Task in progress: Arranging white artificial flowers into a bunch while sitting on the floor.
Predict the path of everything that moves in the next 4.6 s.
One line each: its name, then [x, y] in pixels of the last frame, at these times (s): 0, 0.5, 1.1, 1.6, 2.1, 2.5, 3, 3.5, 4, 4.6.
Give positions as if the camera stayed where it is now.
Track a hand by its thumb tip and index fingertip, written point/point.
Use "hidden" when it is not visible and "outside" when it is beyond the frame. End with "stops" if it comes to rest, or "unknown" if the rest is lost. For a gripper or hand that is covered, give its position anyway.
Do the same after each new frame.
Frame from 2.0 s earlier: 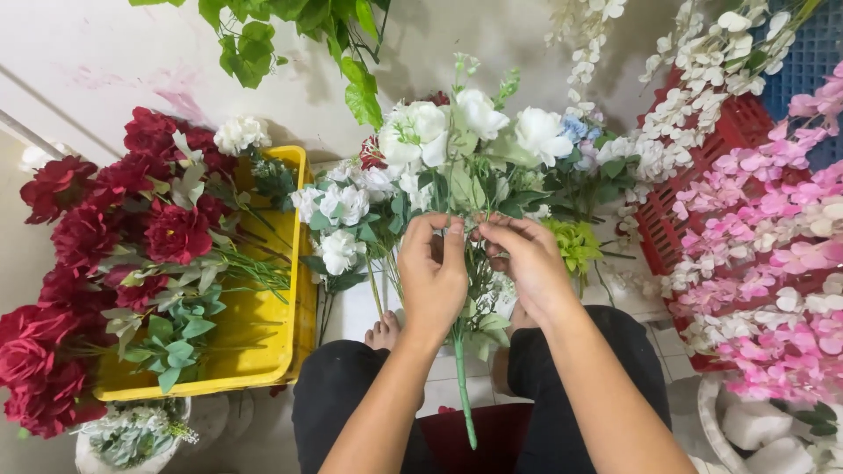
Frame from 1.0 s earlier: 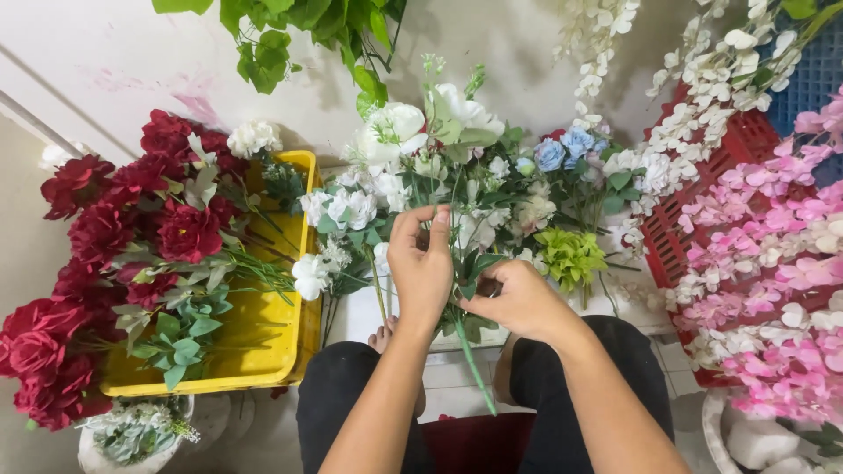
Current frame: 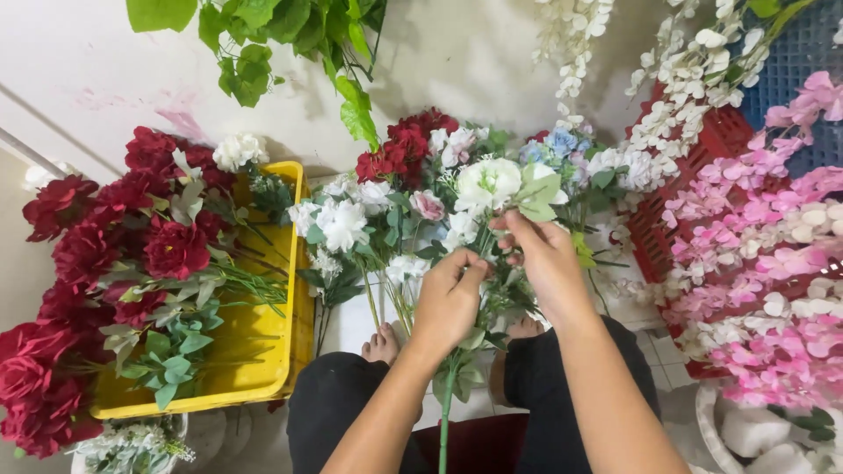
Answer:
white artificial flower bunch with green stem: [485, 263] [492, 264] [482, 258] [485, 260] [484, 260] [469, 248] [461, 248] [462, 246] [462, 249] [453, 246]
left hand: [476, 261]/[488, 275] [484, 264]/[501, 277] [498, 262]/[497, 268] [500, 265]/[499, 271] [502, 268]/[499, 277] [478, 250]/[481, 257] [474, 247]/[474, 255] [474, 262]/[469, 273] [471, 260]/[471, 274] [465, 248]/[470, 236]
right hand: [512, 215]/[497, 221] [521, 207]/[521, 213] [542, 201]/[536, 198] [533, 201]/[536, 208] [535, 199]/[520, 212] [477, 227]/[472, 246] [474, 233]/[474, 256] [474, 240]/[473, 259] [469, 241]/[479, 268] [465, 246]/[466, 254]

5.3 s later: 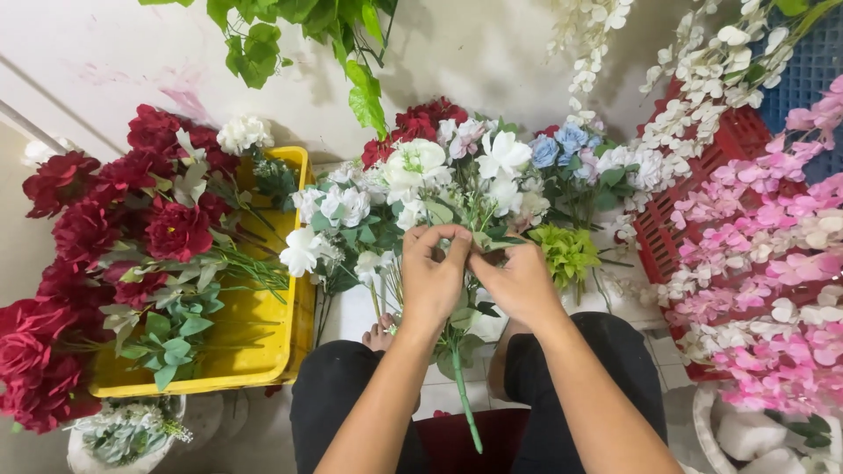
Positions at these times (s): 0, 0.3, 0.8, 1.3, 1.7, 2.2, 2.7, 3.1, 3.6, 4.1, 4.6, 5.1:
white artificial flower bunch with green stem: [450, 240] [431, 237] [442, 240] [485, 267] [486, 273] [490, 276] [489, 271] [488, 271] [478, 268] [470, 265] [470, 264] [477, 264]
left hand: [462, 236]/[471, 240] [435, 221]/[445, 219] [439, 229]/[441, 221] [481, 249]/[492, 244] [482, 250]/[489, 244] [490, 250]/[501, 249] [479, 246]/[488, 246] [481, 245]/[494, 245] [465, 243]/[485, 246] [439, 237]/[457, 235] [432, 235]/[443, 232] [477, 245]/[481, 240]
right hand: [464, 255]/[468, 266] [446, 311]/[451, 293] [483, 244]/[485, 208] [493, 229]/[498, 222] [487, 226]/[503, 239] [512, 217]/[502, 232] [511, 229]/[510, 226] [486, 233]/[488, 230] [485, 233]/[480, 228] [500, 222]/[492, 222] [491, 242]/[487, 234] [485, 225]/[493, 246]

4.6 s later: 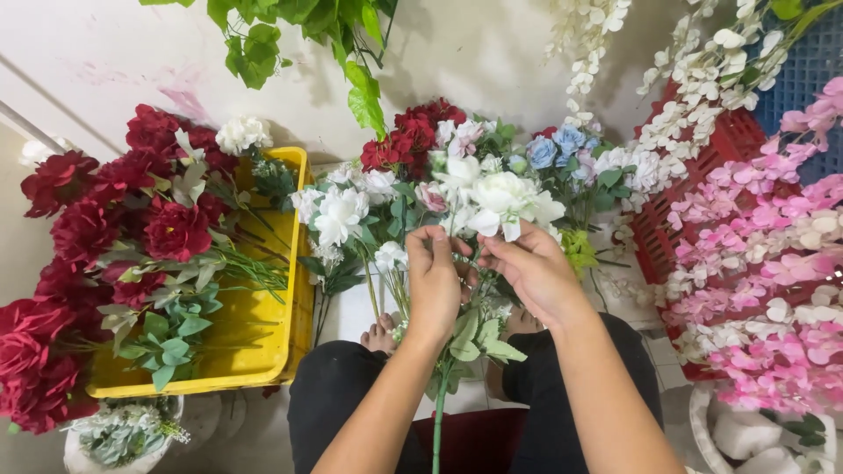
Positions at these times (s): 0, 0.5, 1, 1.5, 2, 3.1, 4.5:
left hand: [432, 234]/[442, 231] [476, 245]/[480, 239] [483, 246]/[486, 247] [477, 244]/[483, 247] [476, 246]/[481, 240] [480, 247]/[486, 234] [480, 259]/[488, 258]
right hand: [490, 241]/[486, 233] [484, 224]/[492, 245] [505, 214]/[491, 233] [489, 219]/[491, 222] [496, 220]/[495, 234] stops

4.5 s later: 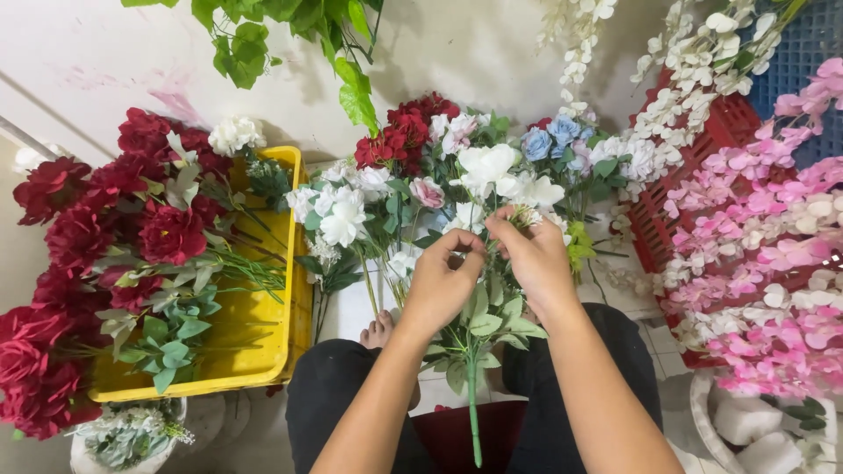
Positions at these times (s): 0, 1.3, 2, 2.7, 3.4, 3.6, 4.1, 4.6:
white artificial flower bunch with green stem: [479, 257] [480, 249] [488, 255] [488, 254] [489, 253] [488, 254] [491, 253] [496, 248]
left hand: [476, 254]/[485, 253] [471, 245]/[479, 243] [485, 258]/[496, 255] [475, 253]/[484, 251] [483, 257]/[490, 235] [484, 258]/[488, 244] [486, 261]/[487, 254] [495, 271]/[497, 271]
right hand: [490, 220]/[493, 220] [520, 207]/[537, 194] [512, 200]/[509, 202] [482, 227]/[482, 230] [494, 218]/[503, 206] [493, 218]/[498, 215] [493, 218]/[493, 218] [499, 214]/[498, 215]

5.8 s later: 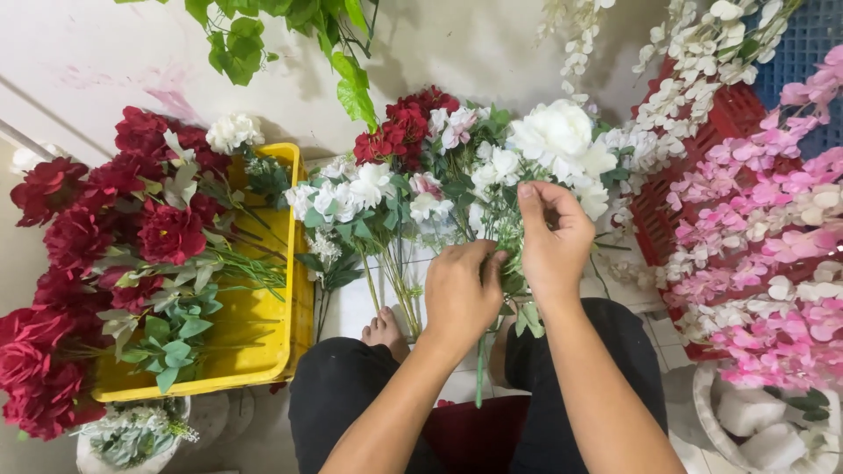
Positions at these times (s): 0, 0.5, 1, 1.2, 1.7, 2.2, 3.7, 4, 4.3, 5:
white artificial flower bunch with green stem: [507, 221] [465, 186] [478, 190] [481, 193] [476, 209] [473, 251] [501, 266] [491, 263] [489, 262] [488, 256]
left hand: [499, 256]/[498, 255] [445, 225]/[458, 230] [457, 228]/[470, 241] [445, 231]/[456, 240] [439, 227]/[444, 208] [469, 229]/[473, 212] [471, 236]/[484, 236] [447, 228]/[464, 229] [466, 228]/[472, 226] [475, 229]/[475, 231]
right hand: [525, 188]/[524, 187] [488, 209]/[496, 203] [508, 196]/[530, 190] [514, 213]/[521, 192] [491, 216]/[489, 207] [481, 221]/[477, 207] [486, 202]/[488, 209] [456, 230]/[461, 227] [504, 227]/[527, 195] [489, 213]/[490, 215]

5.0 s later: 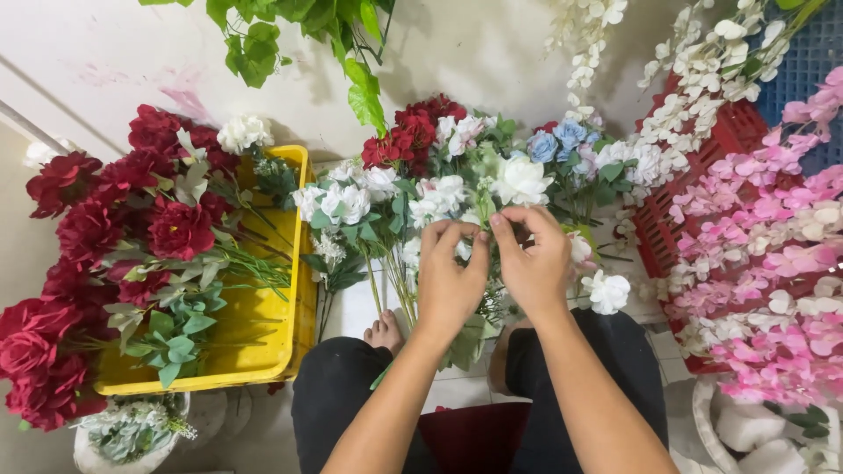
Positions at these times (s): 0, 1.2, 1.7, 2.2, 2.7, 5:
white artificial flower bunch with green stem: [494, 259] [509, 246] [521, 232] [510, 238] [493, 262] [464, 269]
left hand: [481, 232]/[481, 235] [478, 257]/[473, 259] [486, 257]/[484, 262] [476, 257]/[472, 259] [481, 242]/[488, 239] [461, 237]/[449, 221]
right hand: [495, 218]/[496, 219] [547, 198]/[545, 202] [549, 198]/[548, 188] [527, 206]/[516, 193] [492, 222]/[492, 212] unknown

